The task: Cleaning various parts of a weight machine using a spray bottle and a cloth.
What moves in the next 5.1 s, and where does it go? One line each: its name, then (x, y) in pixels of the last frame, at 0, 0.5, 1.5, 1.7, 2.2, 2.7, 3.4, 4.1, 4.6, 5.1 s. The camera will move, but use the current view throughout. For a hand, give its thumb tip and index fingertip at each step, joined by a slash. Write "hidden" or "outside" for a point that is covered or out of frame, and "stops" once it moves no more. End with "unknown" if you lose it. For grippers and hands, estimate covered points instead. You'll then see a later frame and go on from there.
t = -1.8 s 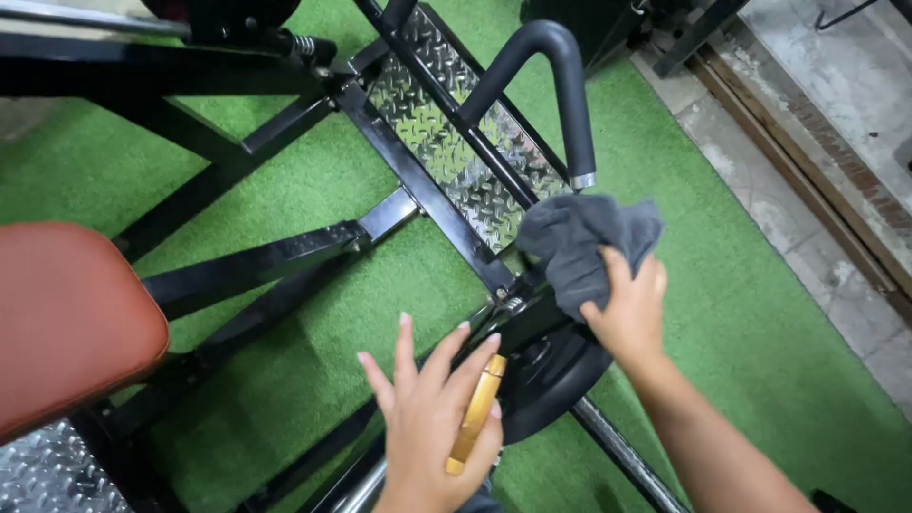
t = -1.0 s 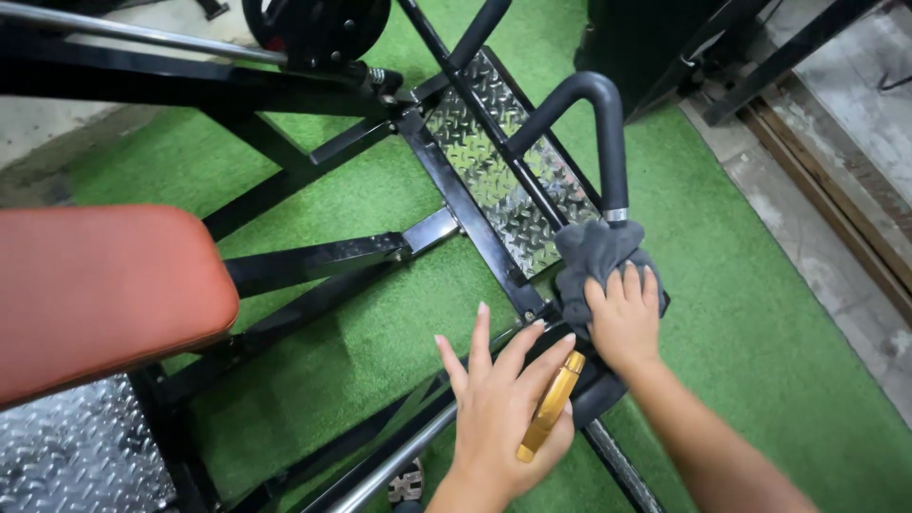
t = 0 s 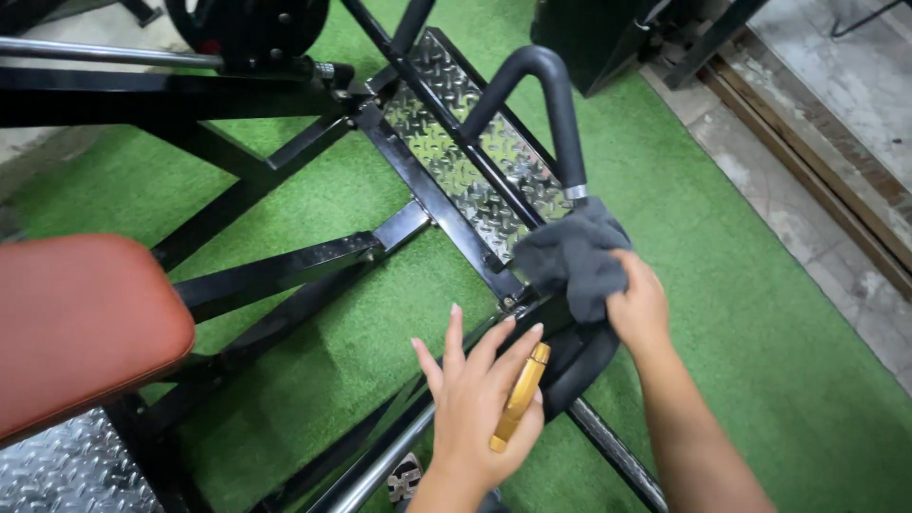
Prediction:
dark gray cloth: (576, 256) (633, 271) (570, 353) (522, 383) (560, 446) (543, 369) (589, 360) (594, 349) (621, 455) (633, 463)
gold spray bottle: (520, 398) (517, 408) (482, 509) outside outside outside (548, 477) (537, 461) outside (548, 506)
left hand: (536, 403)/(541, 334) (533, 411)/(540, 343) (495, 500)/(505, 434) outside/(496, 455) outside/(505, 487) outside/(554, 470) (568, 468)/(576, 424) (542, 454)/(560, 409) (559, 495)/(562, 458) (593, 458)/(560, 446)
right hand: (617, 285)/(613, 250) (648, 285)/(635, 271) (551, 395)/(563, 372) (484, 447)/(487, 421) (575, 468)/(607, 441) (492, 432)/(532, 393) (531, 395)/(588, 360) (590, 346)/(573, 338) (638, 479)/(659, 453) (633, 493)/(655, 460)

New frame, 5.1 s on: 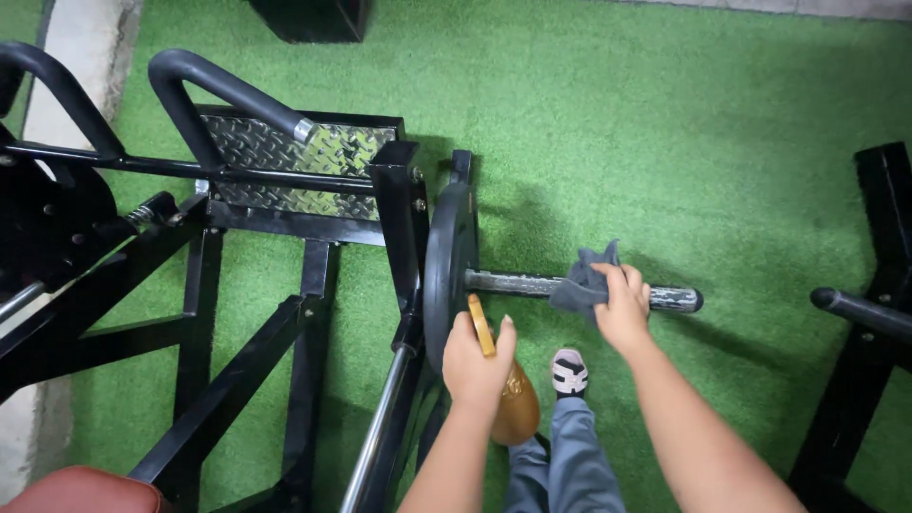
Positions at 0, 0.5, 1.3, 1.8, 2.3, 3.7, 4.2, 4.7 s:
dark gray cloth: (586, 284) (505, 263) (468, 212) (461, 189) (486, 240) (472, 334) (383, 363) outside
gold spray bottle: (504, 385) (482, 382) (479, 348) (473, 343) (470, 337) (359, 422) outside outside
left hand: (508, 321)/(482, 334) (476, 357)/(464, 331) (477, 325)/(478, 303) (480, 325)/(477, 303) (473, 317)/(476, 297) (361, 404)/(354, 377) (356, 497)/(341, 474) outside
right hand: (605, 305)/(597, 267) (522, 254)/(517, 224) (451, 225)/(463, 187) (464, 221)/(440, 192) (484, 228)/(456, 239) (467, 354)/(465, 336) (438, 398)/(424, 356) outside/(663, 507)

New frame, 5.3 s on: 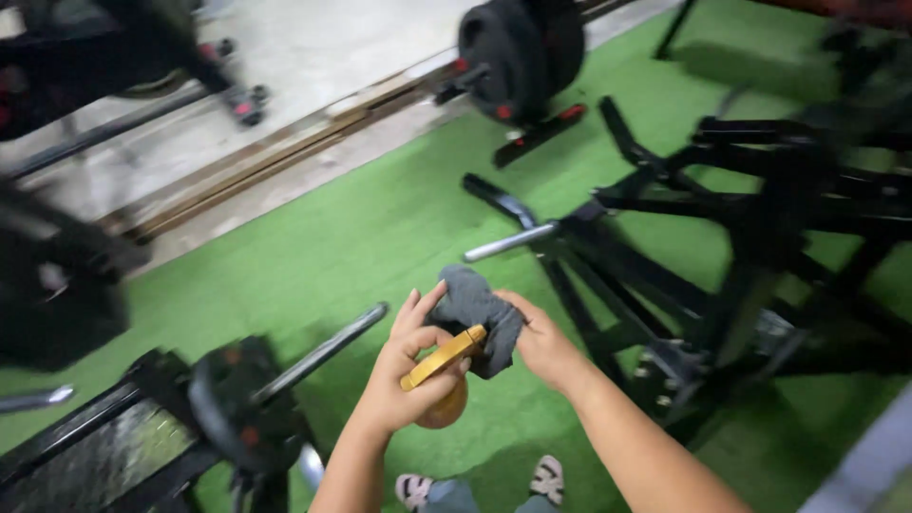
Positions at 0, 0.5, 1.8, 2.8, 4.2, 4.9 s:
dark gray cloth: (479, 313) (647, 333) (439, 323) (267, 336) (177, 403) (144, 400)
gold spray bottle: (443, 373) (614, 361) (413, 395) (277, 391) (110, 457) (159, 467)
left hand: (456, 375)/(453, 357) (627, 343)/(629, 332) (409, 371)/(398, 371) (286, 389)/(280, 380) (108, 445)/(102, 446) (154, 456)/(145, 460)
right hand: (504, 320)/(486, 299) (671, 347)/(665, 295) (420, 296)/(405, 276) (276, 323)/(228, 310) (209, 371)/(179, 372) (159, 387)/(145, 393)

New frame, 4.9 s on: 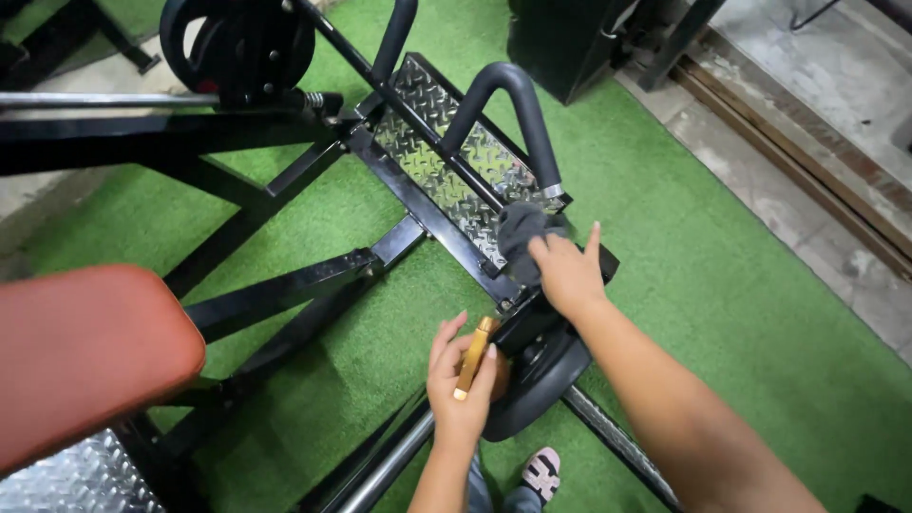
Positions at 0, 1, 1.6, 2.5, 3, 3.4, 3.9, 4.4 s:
dark gray cloth: (524, 237) (501, 228) (501, 241) stops
gold spray bottle: (480, 363) (456, 370) outside outside (477, 448) (469, 412) (469, 407) hidden
left hand: (491, 352)/(484, 339) (477, 361)/(466, 346) (370, 482)/(333, 445) outside (462, 506)/(426, 467) (473, 474)/(450, 440) (463, 472)/(449, 439) (493, 466)/(462, 416)
right hand: (549, 267)/(539, 251) (531, 273)/(511, 240) outside/(342, 464) outside (496, 459)/(486, 444) (483, 422)/(476, 411) (480, 426)/(473, 406) (553, 445)/(545, 434)

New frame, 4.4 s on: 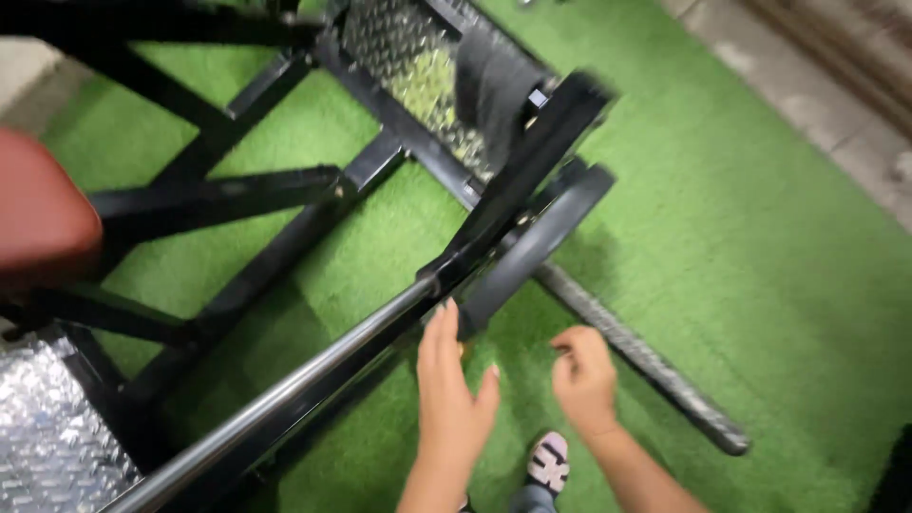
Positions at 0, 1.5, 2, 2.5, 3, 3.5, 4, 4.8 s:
black weight plate: (533, 249) (577, 294) (684, 372) (735, 349) (649, 390) (574, 380) (560, 374) (597, 398)
left hand: (490, 369)/(448, 304) (521, 364)/(524, 312) (631, 441)/(622, 382) (711, 395)/(679, 325) (686, 350)/(661, 289) (696, 351)/(683, 294) (656, 339)/(653, 287) (699, 371)/(699, 308)
right hand: (570, 357)/(559, 343) (600, 273)/(595, 269) (709, 347)/(699, 337) (749, 390)/(751, 327) (567, 484)/(547, 482) (506, 428)/(485, 422) (502, 428)/(485, 413) (524, 447)/(511, 427)

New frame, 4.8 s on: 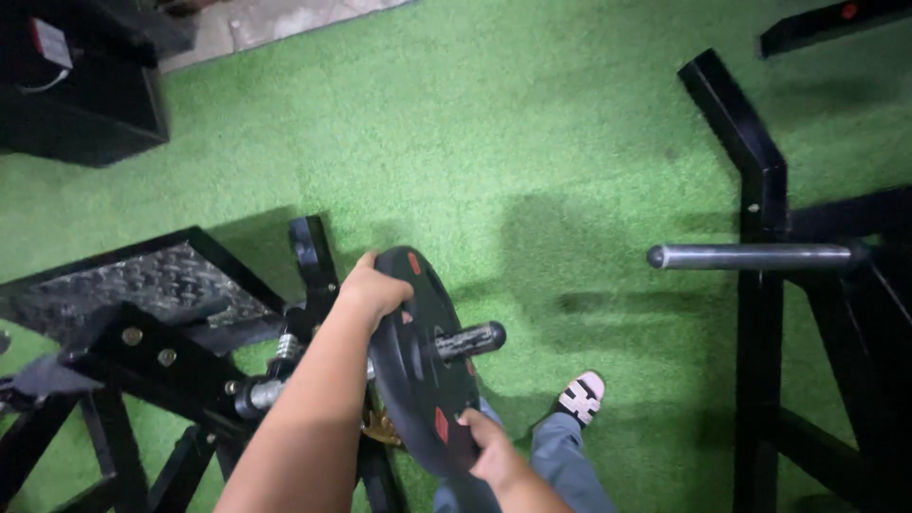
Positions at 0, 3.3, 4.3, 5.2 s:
black weight plate: (423, 359) outside outside outside
left hand: (405, 296)/(371, 254) outside outside outside

